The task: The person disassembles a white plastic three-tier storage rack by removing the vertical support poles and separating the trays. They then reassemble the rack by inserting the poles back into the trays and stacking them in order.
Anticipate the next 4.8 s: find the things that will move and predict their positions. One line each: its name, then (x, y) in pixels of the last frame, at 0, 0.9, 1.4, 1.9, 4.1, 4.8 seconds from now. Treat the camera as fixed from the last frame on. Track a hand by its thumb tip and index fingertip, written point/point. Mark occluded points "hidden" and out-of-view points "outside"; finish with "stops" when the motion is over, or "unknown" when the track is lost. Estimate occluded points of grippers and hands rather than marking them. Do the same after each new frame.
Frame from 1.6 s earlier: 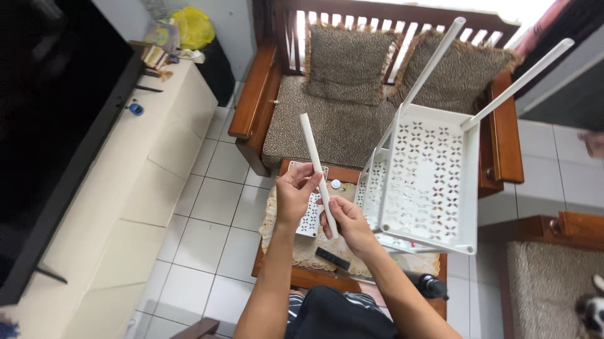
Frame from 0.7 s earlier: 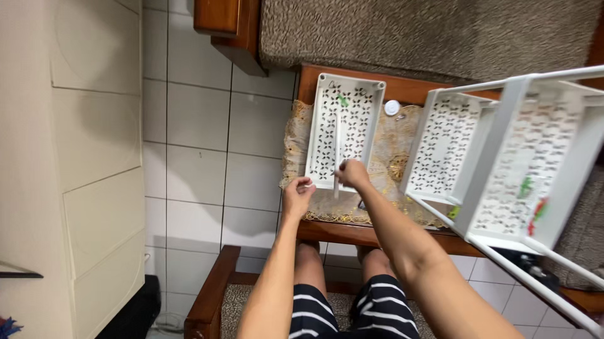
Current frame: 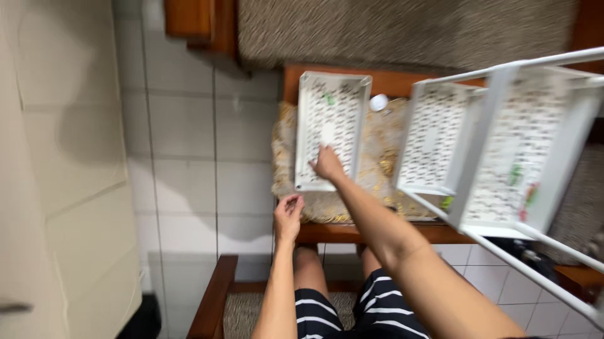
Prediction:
left hand: (301, 199)/(299, 195) outside outside outside outside outside
right hand: (307, 160)/(319, 144) outside unknown

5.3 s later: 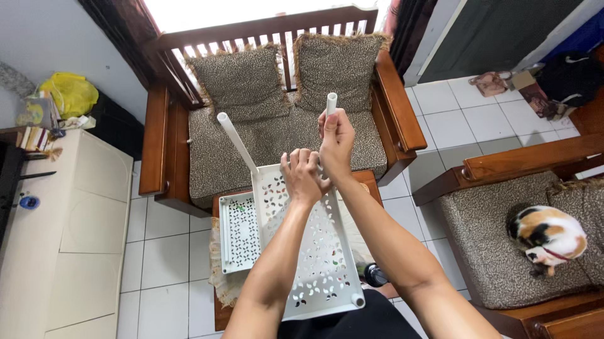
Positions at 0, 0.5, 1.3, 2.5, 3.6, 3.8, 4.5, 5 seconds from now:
white plastic support pole: (329, 130) (304, 141) (257, 162) (202, 251) (211, 224) (211, 224) hidden hidden
left hand: (328, 177)/(317, 159) (330, 174)/(310, 158) (220, 172)/(229, 169) (209, 275)/(211, 272) (215, 273)/(217, 272) (206, 262)/(209, 260) (223, 218)/(219, 206) (250, 198)/(234, 180)

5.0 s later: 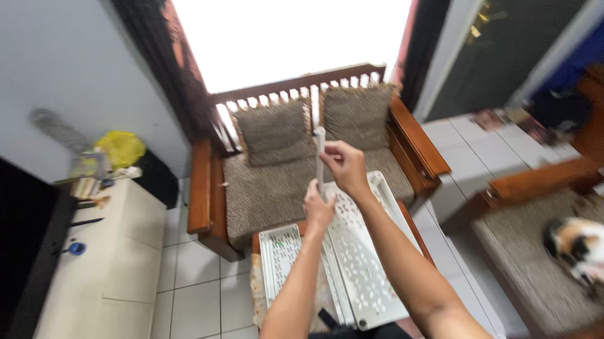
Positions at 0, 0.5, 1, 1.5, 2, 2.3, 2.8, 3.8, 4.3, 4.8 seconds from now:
white plastic support pole: (320, 160) (322, 159) (320, 157) (323, 156) (344, 80) (326, 149) (295, 176) (228, 296) (276, 291) (275, 256)
left hand: (335, 194)/(318, 179) (333, 197)/(321, 180) (322, 185)/(320, 184) (340, 198)/(319, 183) (352, 199)/(322, 181) (341, 193)/(326, 184) (265, 204)/(258, 198) (237, 292)/(234, 291) (276, 317)/(274, 319) (273, 311)/(274, 313)
right hand: (322, 153)/(323, 145) (324, 171)/(321, 165) (319, 161)/(318, 175) (311, 159)/(323, 174) (343, 97)/(341, 117) (325, 152)/(320, 168) (321, 146)/(320, 156) (251, 322)/(257, 325) (285, 323)/(293, 323) (283, 281)/(289, 281)

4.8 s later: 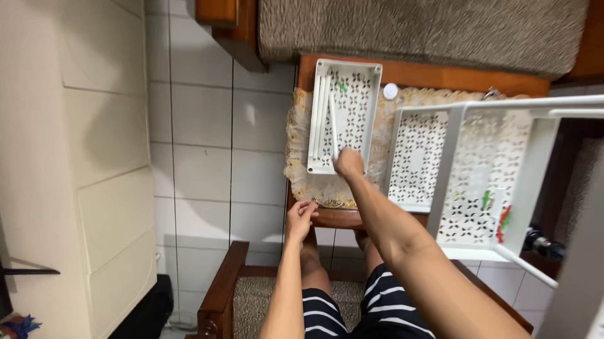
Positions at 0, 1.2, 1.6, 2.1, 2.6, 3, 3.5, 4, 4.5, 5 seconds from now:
white plastic support pole: (333, 126) (371, 181) hidden hidden hidden hidden hidden hidden hidden hidden
white three-tier plastic rack: (500, 184) (500, 184) (506, 157) (561, 171) (569, 186) (560, 165) (559, 154) (584, 102) outside outside
left hand: (313, 204)/(313, 202) (420, 291)/(409, 285) (600, 325)/(590, 296) outside outside outside outside outside outside outside
right hand: (332, 159)/(338, 160) (495, 325)/(479, 321) outside outside outside outside outside outside unknown

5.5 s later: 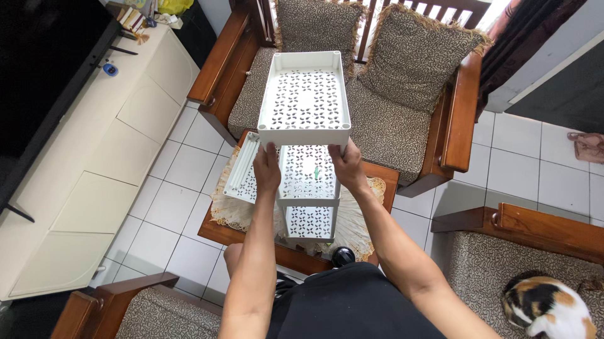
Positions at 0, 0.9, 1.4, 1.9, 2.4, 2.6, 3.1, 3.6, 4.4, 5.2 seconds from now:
left hand: (271, 143)/(280, 146) (280, 148)/(282, 145) (280, 149)/(283, 148) (283, 151)/(286, 150) (283, 155)/(285, 154) (284, 154)/(285, 154) (286, 155)/(287, 161) (286, 155)/(287, 160) (286, 153)/(289, 161) (273, 157)/(281, 172)
right hand: (330, 143)/(330, 146) (335, 141)/(336, 147) (336, 139)/(338, 151) (361, 109)/(360, 113) (274, 142)/(284, 141) (274, 143)/(284, 142) (272, 145)/(286, 149) stops

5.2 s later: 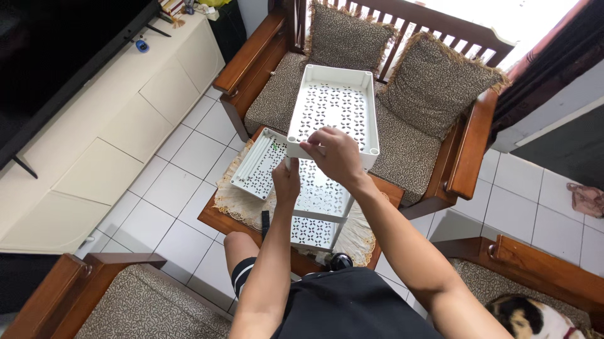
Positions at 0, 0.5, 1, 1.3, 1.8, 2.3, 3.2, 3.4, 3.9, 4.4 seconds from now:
white three-tier plastic rack: (329, 139) (330, 141) (330, 139) (326, 126) (319, 132) (331, 165) (315, 155) (316, 151) (316, 141) (321, 140)
left hand: (295, 156)/(299, 172) (295, 157)/(299, 171) (272, 159)/(286, 174) (263, 163)/(294, 166) (201, 135)/(231, 123) (234, 172)/(253, 162) (259, 190)/(262, 164) (267, 185)/(270, 161) (296, 168)/(290, 152) (308, 152)/(295, 140)
right hand: (303, 145)/(313, 147) (382, 139)/(364, 152) (368, 150)/(360, 157) (378, 135)/(366, 140) (427, 101)/(413, 118) (404, 100)/(389, 102) (447, 88)/(402, 96) (428, 130)/(405, 144) (338, 196)/(335, 183) (338, 182)/(333, 179)

